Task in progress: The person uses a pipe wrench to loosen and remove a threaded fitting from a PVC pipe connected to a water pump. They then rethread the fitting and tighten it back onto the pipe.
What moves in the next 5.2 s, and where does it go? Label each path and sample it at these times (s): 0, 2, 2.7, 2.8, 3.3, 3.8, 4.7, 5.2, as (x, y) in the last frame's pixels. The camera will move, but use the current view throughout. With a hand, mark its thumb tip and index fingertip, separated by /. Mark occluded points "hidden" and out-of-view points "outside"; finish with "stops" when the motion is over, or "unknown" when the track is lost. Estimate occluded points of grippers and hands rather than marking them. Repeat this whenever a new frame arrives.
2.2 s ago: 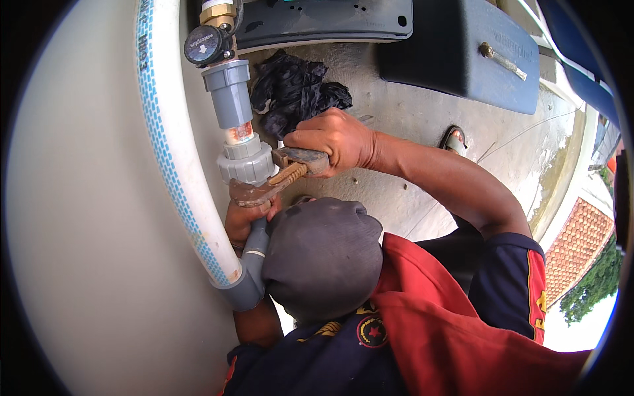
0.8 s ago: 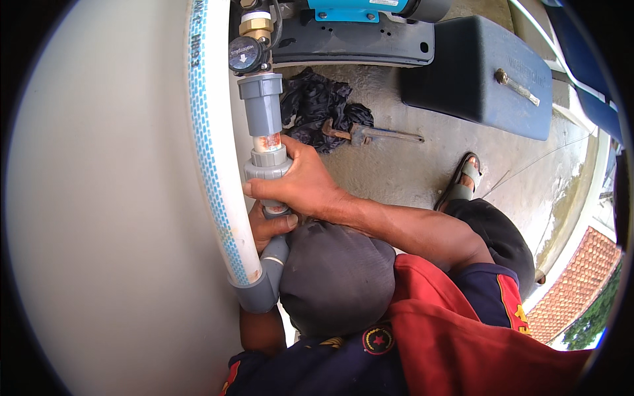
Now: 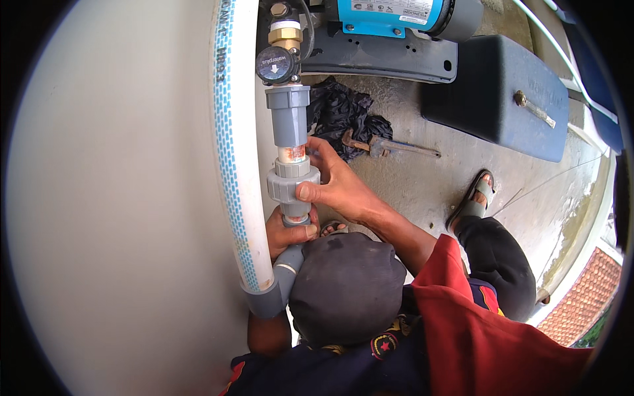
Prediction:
rusty steel pipe wrench: (384, 147) (384, 147) (384, 147) (384, 147) (384, 147) (384, 147) (382, 149) (386, 206)
left hand: (313, 230)/(315, 215) (250, 152)/(286, 152) (256, 134)/(296, 131) (254, 139)/(294, 135) (235, 153)/(267, 145) (243, 171)/(279, 153) (313, 200)/(308, 197) (314, 202)/(310, 196)
right hand: (285, 197)/(296, 139) (276, 199)/(261, 165) (260, 190)/(274, 157) (263, 189)/(271, 161) (271, 196)/(257, 165) (352, 169)/(365, 138) (383, 165)/(393, 142) (399, 241)/(387, 187)

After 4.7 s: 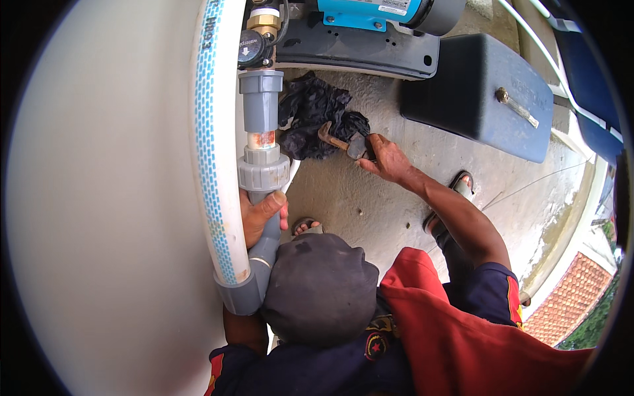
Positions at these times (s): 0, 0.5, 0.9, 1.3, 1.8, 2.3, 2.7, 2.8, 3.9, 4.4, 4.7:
rusty steel pipe wrench: (359, 147) (358, 199) (296, 200) (273, 196) (268, 193) (290, 190) (294, 190) (294, 188) (296, 189) (297, 187) (301, 179)
left hand: (283, 191)/(279, 190) (284, 193)/(281, 188) (254, 189)/(259, 172) (212, 191)/(205, 162) (209, 188)/(213, 160) (215, 189)/(220, 165) (217, 190)/(222, 165) (217, 190)/(222, 165) (196, 286)/(238, 233) (262, 292)/(253, 256) (256, 290)/(247, 257)
right hand: (359, 163)/(371, 139) (372, 234)/(360, 179) (301, 215)/(329, 200) (291, 218)/(297, 200) (281, 217)/(314, 203) (297, 211)/(328, 185) (306, 216)/(326, 182) (306, 213)/(326, 182) (308, 210)/(306, 178) (310, 211)/(297, 169) (305, 197)/(292, 164)

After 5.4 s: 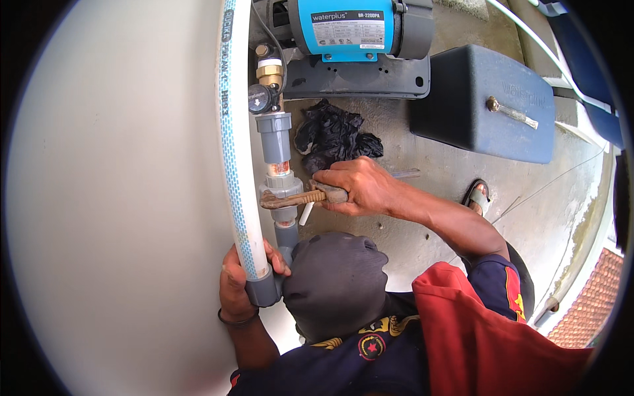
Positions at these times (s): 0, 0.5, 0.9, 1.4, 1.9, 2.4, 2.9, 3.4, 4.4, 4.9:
rusty steel pipe wrench: (327, 193) (296, 211) (401, 206) (295, 205) (300, 205) (304, 204) (321, 196) (311, 186) (267, 221) (317, 204)
left hand: (229, 269)/(265, 242) (261, 189)/(259, 166) (257, 193)/(235, 174) (262, 203)/(241, 185) (206, 254)/(254, 214) (280, 266)/(282, 237) (267, 274)/(270, 247) (266, 267)/(266, 247) (262, 220)/(249, 198) (248, 208)/(250, 189)
right hand: (326, 207)/(322, 183) (308, 218)/(317, 207) (298, 222)/(299, 207) (306, 220)/(321, 200) (310, 219)/(322, 199) (313, 217)/(320, 195) (323, 204)/(320, 184) (308, 197)/(300, 176) (306, 233)/(314, 229) (326, 213)/(334, 195)

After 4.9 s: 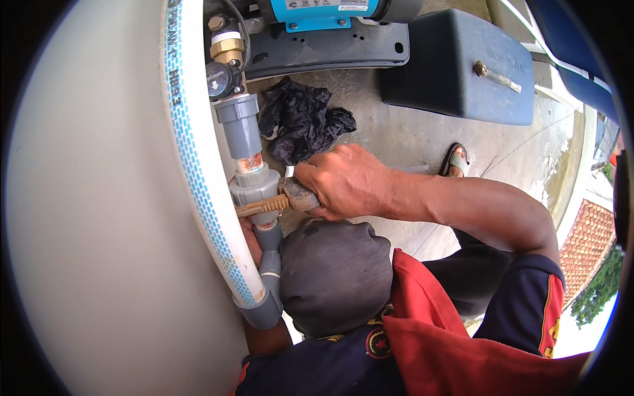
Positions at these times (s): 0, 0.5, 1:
rusty steel pipe wrench: (297, 195) (298, 191) (285, 182)
grey threaded PVC union fitting: (255, 186) (252, 190) (250, 199)
left hand: (220, 213)/(218, 190) (264, 296)/(255, 266) (243, 296)/(247, 266)
right hand: (309, 204)/(315, 182) (311, 203)/(311, 176) (284, 183)/(269, 161)

